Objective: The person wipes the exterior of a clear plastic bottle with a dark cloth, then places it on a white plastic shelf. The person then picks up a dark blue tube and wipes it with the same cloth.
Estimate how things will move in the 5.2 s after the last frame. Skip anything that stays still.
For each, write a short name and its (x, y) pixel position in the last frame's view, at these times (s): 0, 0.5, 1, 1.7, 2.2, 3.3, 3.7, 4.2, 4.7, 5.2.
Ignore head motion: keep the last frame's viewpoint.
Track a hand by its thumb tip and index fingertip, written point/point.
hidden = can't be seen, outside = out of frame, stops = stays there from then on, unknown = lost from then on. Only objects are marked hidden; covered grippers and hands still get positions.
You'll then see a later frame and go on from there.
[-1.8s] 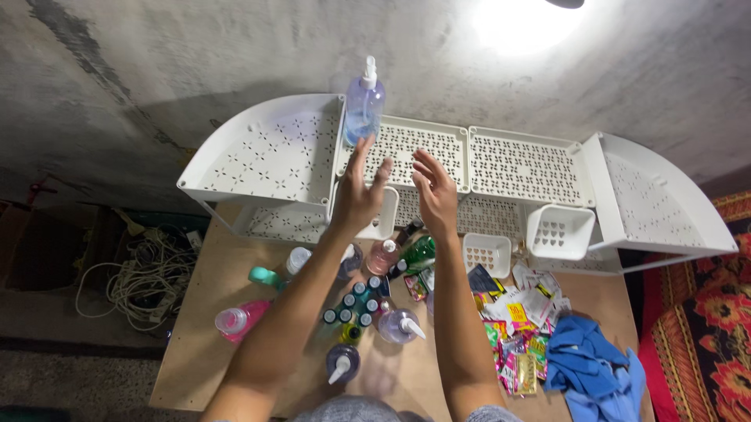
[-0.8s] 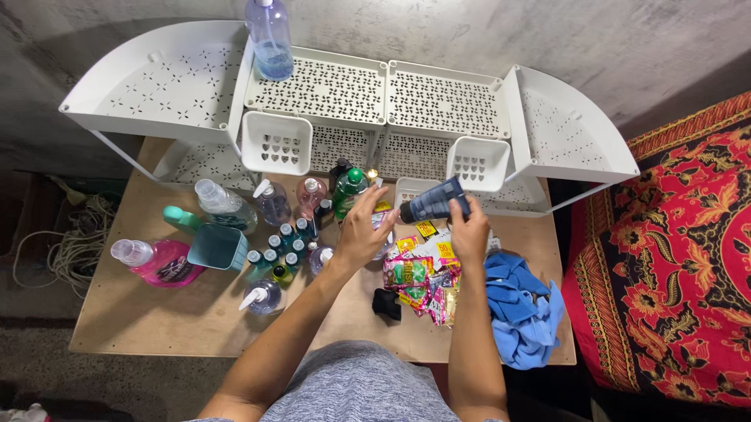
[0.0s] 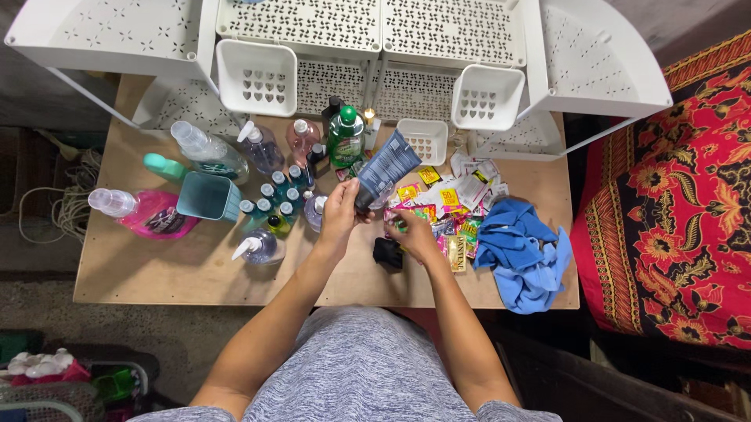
dark blue tube: (384, 171) (379, 167) (399, 156) (384, 151) (377, 150) (385, 136) (376, 138) (369, 140) (376, 129) (371, 132)
black cloth: (387, 253) (389, 238) (372, 175) (374, 157) (455, 112) (354, 166) (430, 99) (400, 137) (359, 160) (439, 105)
left hand: (353, 182)/(364, 187) (350, 180)/(359, 186) (356, 170)/(371, 169) (347, 163)/(359, 166) (341, 161)/(352, 162) (337, 152)/(357, 155) (338, 151)/(353, 147) (336, 151)/(351, 146) (335, 148)/(350, 142) (335, 147)/(351, 140)
right hand: (386, 228)/(393, 209) (387, 231)/(387, 219) (377, 188)/(375, 165) (382, 179)/(383, 147) (457, 121)/(461, 105) (368, 181)/(353, 159) (444, 110)/(440, 84) (397, 139)/(393, 118) (382, 165)/(357, 148) (438, 119)/(444, 99)

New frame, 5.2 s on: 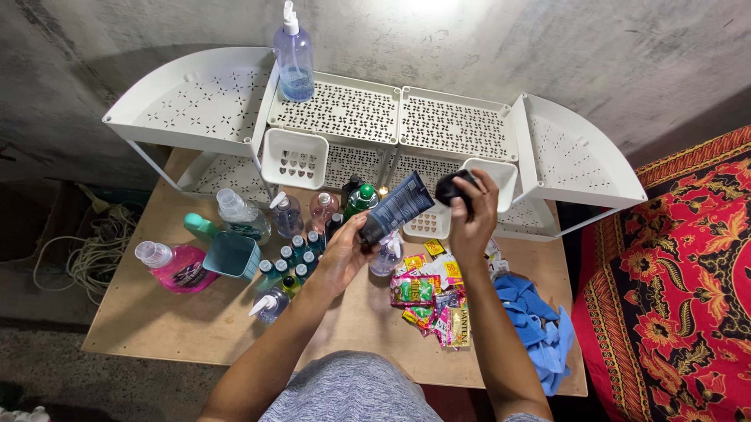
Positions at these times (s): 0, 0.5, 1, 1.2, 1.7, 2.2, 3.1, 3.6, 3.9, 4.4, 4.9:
black cloth: (454, 189) (438, 194) (392, 226) (434, 191) (379, 223) (445, 190) (390, 222) (448, 190) (383, 230) (447, 199) (444, 204)
right hand: (452, 199)/(458, 184) (438, 194)/(438, 178) (395, 231)/(385, 215) (437, 196)/(434, 175) (385, 242)/(375, 229) (445, 191)/(450, 172) (392, 231)/(386, 211) (452, 191)/(453, 171) (396, 242)/(383, 227) (434, 213)/(439, 196) (438, 203)/(438, 185)

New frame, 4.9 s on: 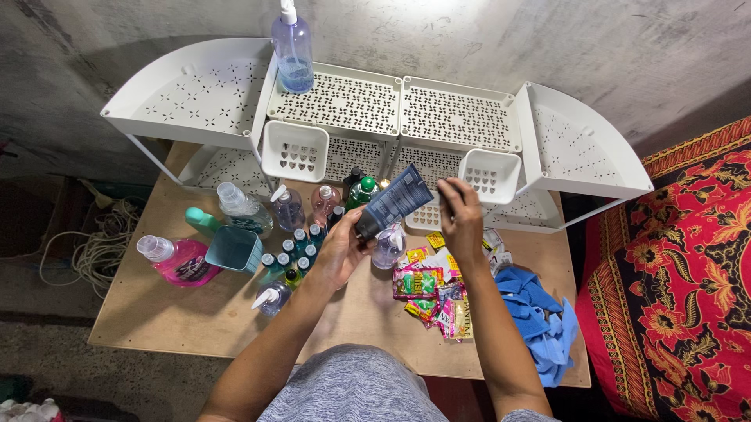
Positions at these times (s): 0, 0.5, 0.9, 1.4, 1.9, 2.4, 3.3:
black cloth: (446, 197) (401, 221) (449, 183) (436, 191) (387, 223) (432, 187) (380, 217)
right hand: (440, 196)/(439, 178) (400, 231)/(388, 217) (440, 201)/(441, 181) (432, 191)/(433, 169) (394, 242)/(380, 225) (422, 212)/(421, 189) (389, 229)/(379, 209)

